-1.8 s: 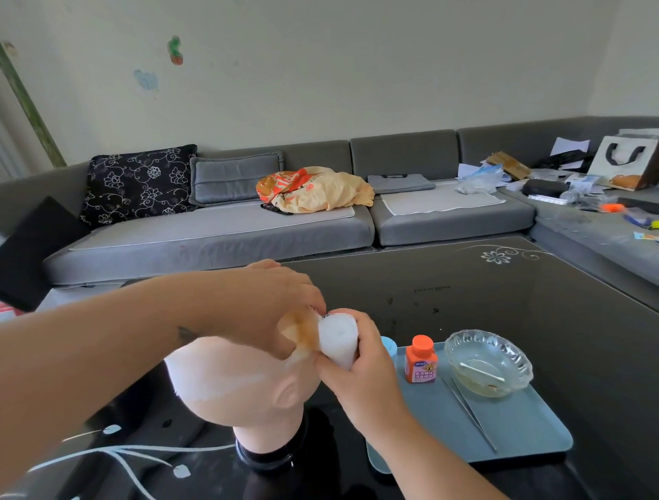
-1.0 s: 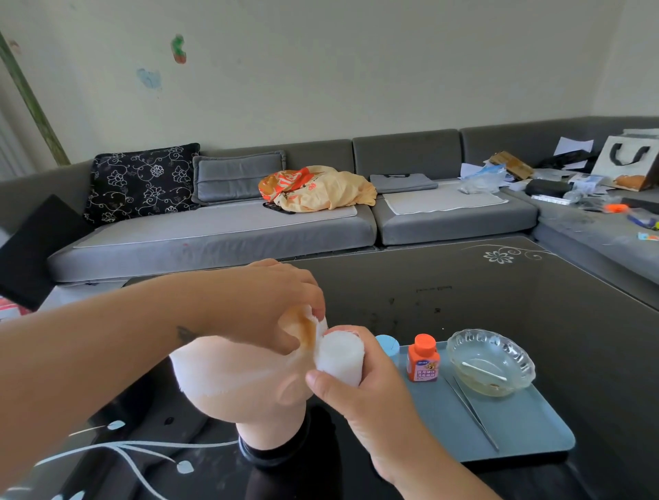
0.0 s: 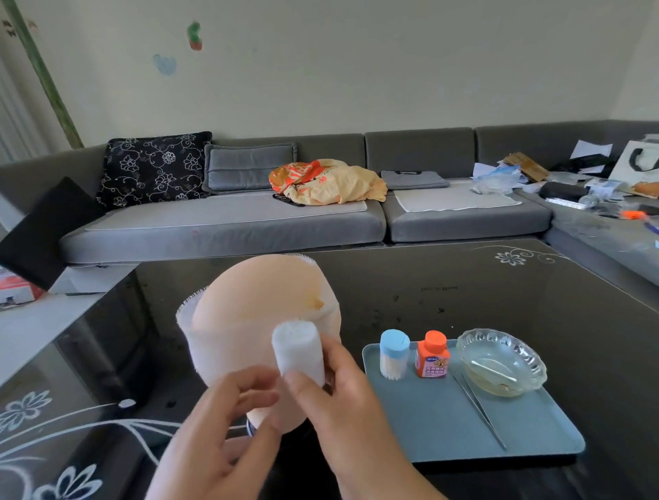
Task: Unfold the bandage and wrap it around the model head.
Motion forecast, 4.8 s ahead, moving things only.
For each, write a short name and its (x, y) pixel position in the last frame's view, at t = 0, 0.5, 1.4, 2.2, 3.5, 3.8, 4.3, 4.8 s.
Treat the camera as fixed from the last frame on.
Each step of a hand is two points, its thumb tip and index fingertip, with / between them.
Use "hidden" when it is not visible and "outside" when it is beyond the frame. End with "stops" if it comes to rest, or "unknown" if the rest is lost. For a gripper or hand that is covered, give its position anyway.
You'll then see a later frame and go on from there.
white gauze bandage roll: (299, 352) (248, 373) (165, 397) (136, 380) (144, 340) (165, 320) (197, 286) (233, 267)
left hand: (275, 430)/(287, 386) (268, 439)/(239, 375) (199, 395)/(186, 360) (111, 345)/(175, 333) (170, 337)/(162, 304) (177, 326)/(176, 288) (213, 301)/(210, 274) (237, 286)/(250, 274)
right hand: (281, 381)/(287, 332) (251, 409)/(257, 355) (178, 474)/(168, 442) (198, 382)/(186, 381) (227, 350)/(268, 274) (223, 350)/(261, 272) stops

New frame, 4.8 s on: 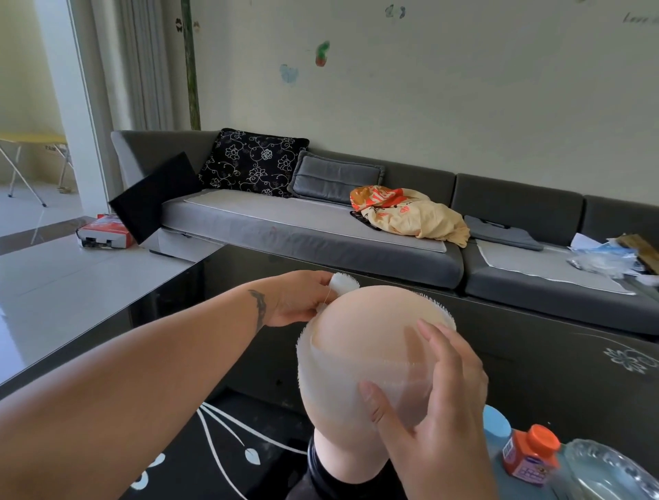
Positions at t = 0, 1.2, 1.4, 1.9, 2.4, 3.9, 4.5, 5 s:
white gauze bandage roll: (343, 286) hidden hidden hidden (442, 313) (487, 369) (491, 376) (506, 382)
left hand: (344, 306)/(356, 297) (392, 298)/(378, 298) (396, 295)/(382, 296) (431, 303)/(433, 302) (442, 309)/(443, 303) (487, 369)/(508, 367) (493, 382)/(514, 373) (463, 380)/(504, 340)
right hand: (353, 384)/(409, 316) (361, 389)/(415, 322) (360, 392)/(414, 323) (359, 396)/(407, 326) (355, 398)/(407, 329) (394, 393)/(429, 342) (467, 380)/(506, 322) (469, 380)/(498, 352)

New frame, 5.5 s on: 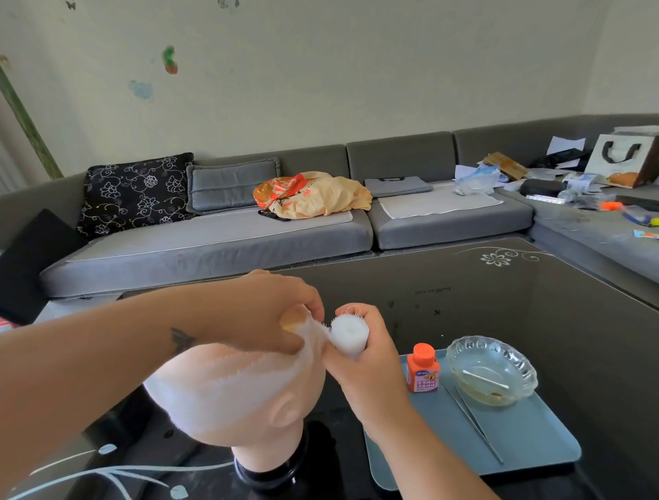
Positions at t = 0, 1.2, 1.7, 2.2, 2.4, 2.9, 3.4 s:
white gauze bandage roll: (349, 336) (325, 366) (326, 380) (332, 396) (339, 408) (394, 411) (416, 409)
left hand: (303, 341)/(326, 319) (296, 354)/(308, 367) (295, 380)/(284, 385) (292, 406)/(270, 409) (311, 432)/(289, 433) (388, 437)/(375, 393) (414, 427)/(409, 410)
right hand: (307, 338)/(332, 317) (293, 373)/(310, 346) (291, 389)/(306, 352) (294, 411)/(316, 368) (325, 425)/(330, 381) (374, 430)/(385, 390) (408, 428)/(410, 394)

